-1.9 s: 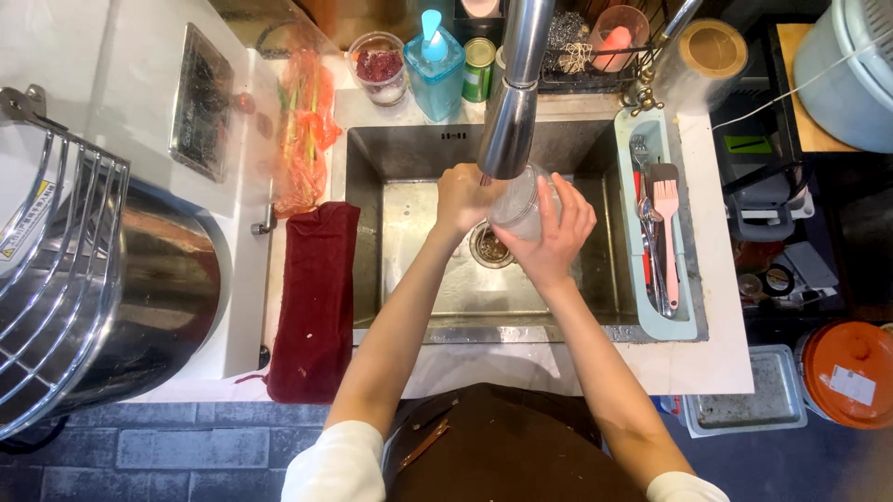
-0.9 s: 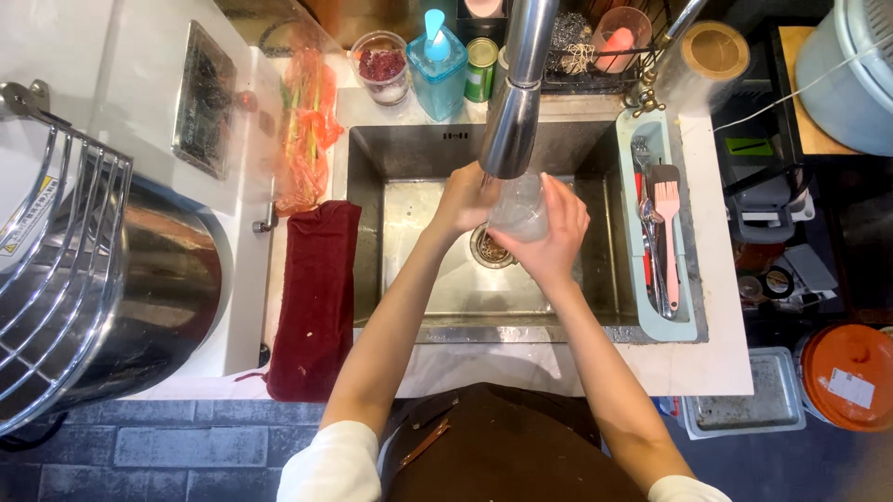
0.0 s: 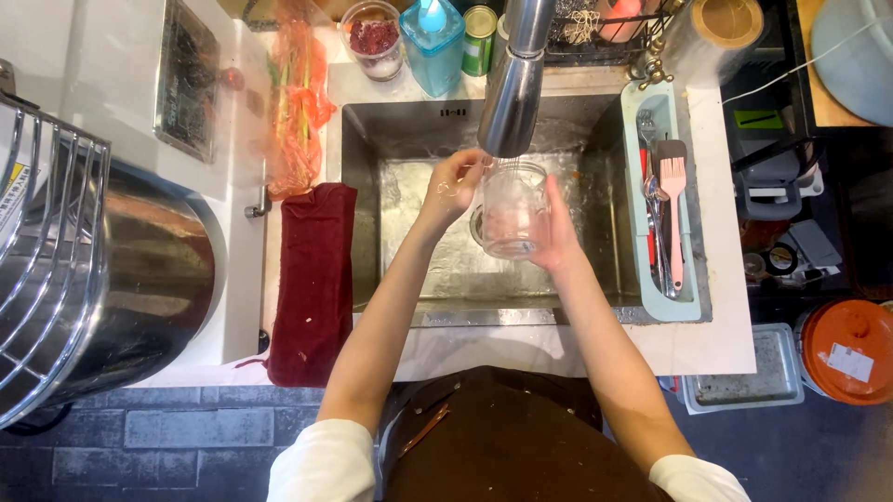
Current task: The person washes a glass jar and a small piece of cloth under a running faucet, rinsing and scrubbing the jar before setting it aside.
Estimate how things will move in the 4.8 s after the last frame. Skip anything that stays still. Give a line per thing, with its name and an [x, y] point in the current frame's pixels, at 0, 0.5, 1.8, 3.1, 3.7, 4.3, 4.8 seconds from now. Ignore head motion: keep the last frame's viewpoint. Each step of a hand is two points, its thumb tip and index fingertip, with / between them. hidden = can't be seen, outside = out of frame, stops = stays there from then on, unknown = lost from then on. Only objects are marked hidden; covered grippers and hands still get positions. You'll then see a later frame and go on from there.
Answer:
clear glass jar: [513, 211] [521, 187] [546, 192] [514, 201] [512, 203] [507, 205] [506, 206]
left hand: [483, 165]/[490, 158] [495, 182]/[496, 160] [504, 178]/[502, 169] [500, 171]/[488, 172] [501, 170]/[492, 168] [498, 177]/[486, 175] [508, 180]/[494, 176]
right hand: [554, 175]/[496, 194] [503, 223]/[541, 155] [501, 216]/[542, 168] [487, 225]/[536, 166] [487, 230]/[534, 167] [484, 235]/[528, 173] [485, 235]/[529, 173]

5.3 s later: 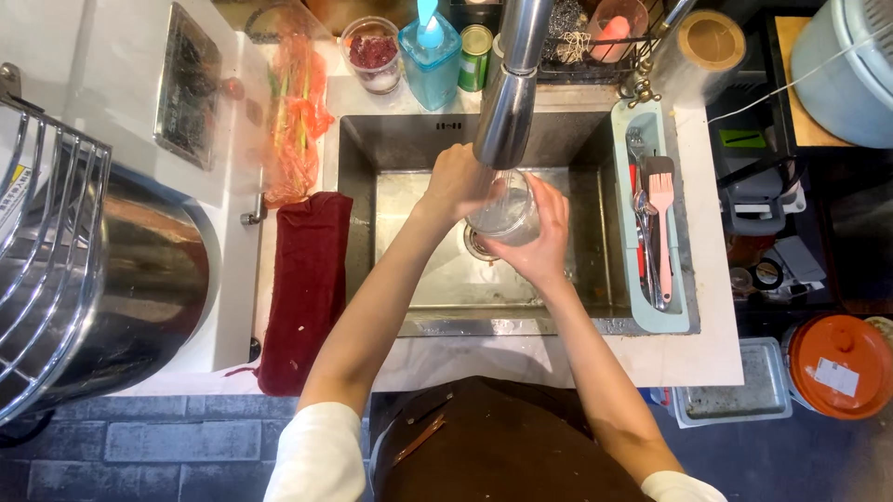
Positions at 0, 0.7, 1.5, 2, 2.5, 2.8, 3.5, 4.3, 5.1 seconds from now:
clear glass jar: [504, 209] [504, 209] [506, 209] [513, 229] [514, 227] [518, 205] [511, 204] [518, 199] [503, 214]
left hand: [499, 184]/[488, 174] [499, 172]/[501, 167] [496, 180]/[498, 171] [481, 167]/[483, 179] [496, 160]/[492, 178] [484, 154]/[488, 155] [493, 183]/[496, 174] [512, 167]/[511, 155] [494, 180]/[492, 172]
right hand: [483, 237]/[526, 175] [485, 240]/[518, 173] [491, 244]/[520, 172] [534, 215]/[526, 191] [548, 190]/[498, 223] [507, 228]/[544, 166] [499, 242]/[522, 166] [506, 241]/[533, 159] [501, 251]/[511, 169]

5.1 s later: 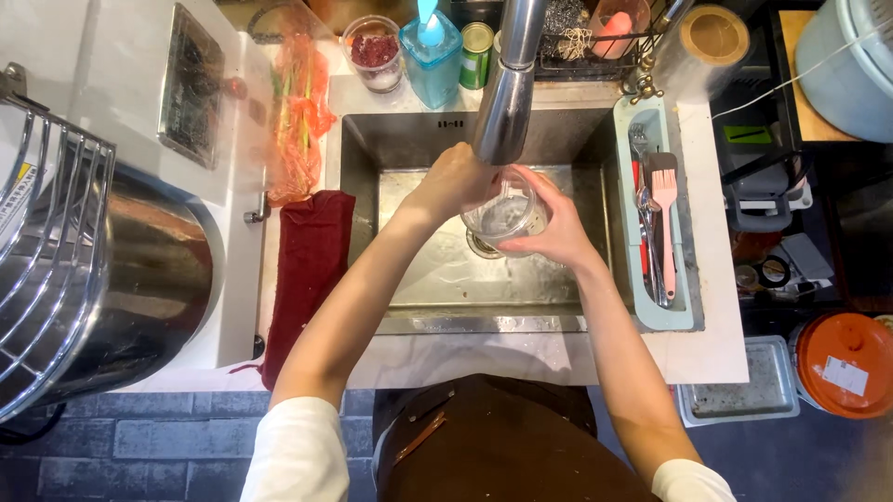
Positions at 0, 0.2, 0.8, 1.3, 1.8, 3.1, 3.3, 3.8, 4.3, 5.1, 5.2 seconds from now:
clear glass jar: [505, 211] [504, 211] [501, 209] [506, 205] [514, 203] [521, 217] [517, 208] [490, 195] [515, 180] [518, 171] [516, 180]
left hand: [496, 176]/[493, 169] [493, 183]/[493, 174] [495, 183]/[495, 171] [502, 183]/[507, 168] [508, 167]/[505, 161] [478, 156]/[498, 160] [497, 189]/[506, 169] [465, 191]/[465, 160] [494, 166]/[470, 118] [470, 201]/[485, 181] [474, 206]/[487, 178]
right hand: [503, 247]/[512, 166] [498, 248]/[511, 166] [499, 249]/[509, 167] [503, 245]/[513, 163] [510, 245]/[527, 159] [557, 193]/[527, 188] [559, 182]/[511, 191] [515, 166]/[489, 162] [497, 206]/[541, 145] [502, 189]/[543, 149] [492, 198]/[525, 156]

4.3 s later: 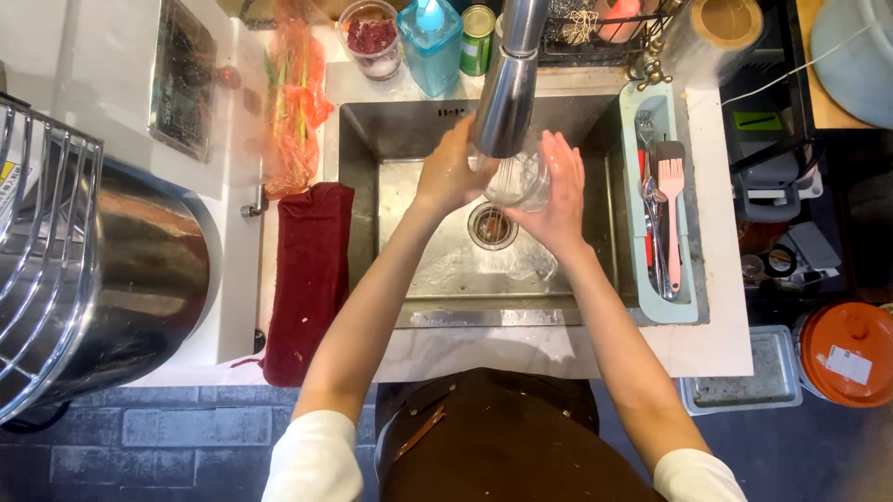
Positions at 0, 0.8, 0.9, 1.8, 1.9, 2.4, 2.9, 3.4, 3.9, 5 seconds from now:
clear glass jar: [518, 177] [520, 168] [518, 177] [518, 182] [519, 177] [495, 203] [503, 201] [517, 199] [498, 200] [499, 210]
left hand: [497, 162]/[472, 113] [472, 198]/[487, 178] [475, 203]/[489, 175] [477, 199]/[473, 190] [484, 206]/[486, 187] [496, 217]/[478, 170] [473, 172]/[488, 165] [484, 174]/[488, 191] [437, 192]/[437, 175] [480, 164]/[497, 159]
right hand: [498, 203]/[544, 142] [504, 186]/[546, 146] [494, 194]/[528, 153] [497, 205]/[525, 162] [500, 203]/[542, 151] [528, 168]/[482, 176] [524, 179]/[492, 181] [552, 183]/[516, 196] [482, 232]/[525, 169] [479, 234]/[504, 187]

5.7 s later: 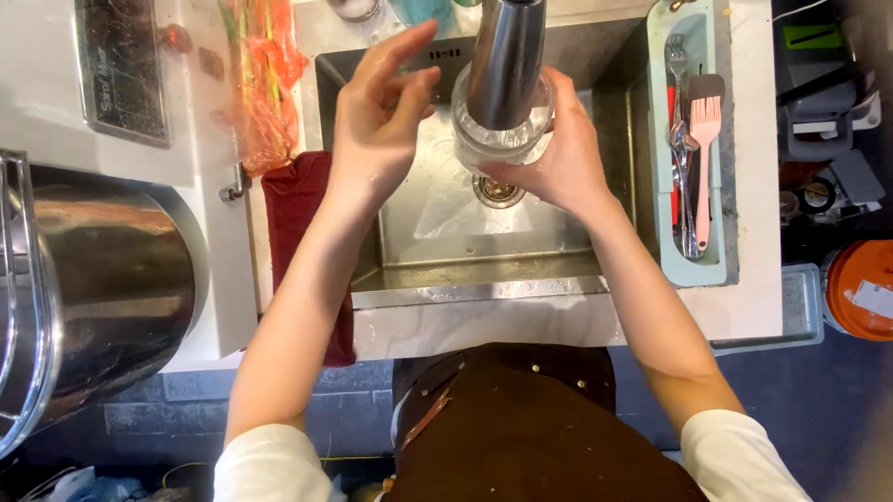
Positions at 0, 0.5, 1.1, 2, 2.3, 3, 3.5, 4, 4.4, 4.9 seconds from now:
clear glass jar: [500, 123] [504, 90] [500, 86] [509, 95] [504, 101] [494, 126] [494, 123] [497, 167] stops
left hand: [431, 81]/[429, 33] [421, 192]/[417, 158] [431, 222]/[431, 195] [460, 222]/[450, 191] [459, 226]/[451, 195] [459, 228]/[451, 197] [457, 228]/[449, 198] [453, 231]/[447, 201] [464, 167]/[470, 152] [494, 77]/[511, 66]
right hand: [484, 167]/[536, 64] [490, 150]/[542, 27] [486, 149]/[535, 14] [494, 152]/[545, 35] [493, 158]/[543, 40] [484, 174]/[532, 66] [483, 171]/[535, 69] [490, 202]/[521, 125] stops

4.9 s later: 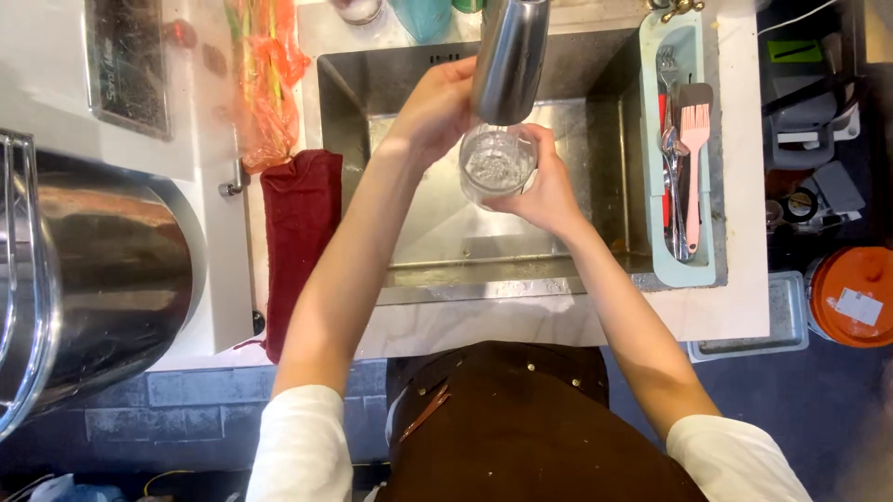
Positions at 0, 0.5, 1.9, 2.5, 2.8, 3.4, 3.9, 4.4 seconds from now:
clear glass jar: [497, 165] [496, 167] [540, 210] [553, 127] [499, 120] [508, 106] [499, 112] [516, 79]
left hand: [497, 76]/[514, 66] [536, 52]/[544, 50] [428, 129]/[433, 114] [450, 119]/[458, 95] [424, 118]/[431, 89] [505, 56]/[496, 39] [503, 49]/[514, 42] [450, 168]/[450, 135]
right hand: [484, 201]/[521, 128] [484, 208]/[517, 129] [552, 238]/[502, 234] [538, 177]/[582, 81] [478, 161]/[535, 69] [479, 152]/[547, 53] [477, 158]/[544, 60] [492, 130]/[564, 26]

